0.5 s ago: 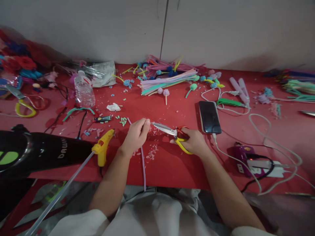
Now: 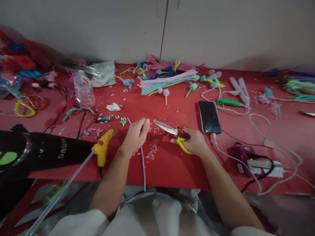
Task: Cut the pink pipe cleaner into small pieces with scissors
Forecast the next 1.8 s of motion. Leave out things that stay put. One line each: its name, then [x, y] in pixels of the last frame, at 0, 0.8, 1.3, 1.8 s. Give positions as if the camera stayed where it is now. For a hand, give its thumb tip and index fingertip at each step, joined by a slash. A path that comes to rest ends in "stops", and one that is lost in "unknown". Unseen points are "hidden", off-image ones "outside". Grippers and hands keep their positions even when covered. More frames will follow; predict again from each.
scissors with yellow and red handles: [177, 134] [176, 134] [183, 125] [186, 124]
left hand: [149, 120]/[145, 131] [150, 120]/[147, 131] [132, 133]/[127, 143] [126, 156]/[120, 168]
right hand: [170, 138]/[185, 139] [170, 138]/[186, 139] [179, 131]/[187, 131] [187, 127]/[191, 123]

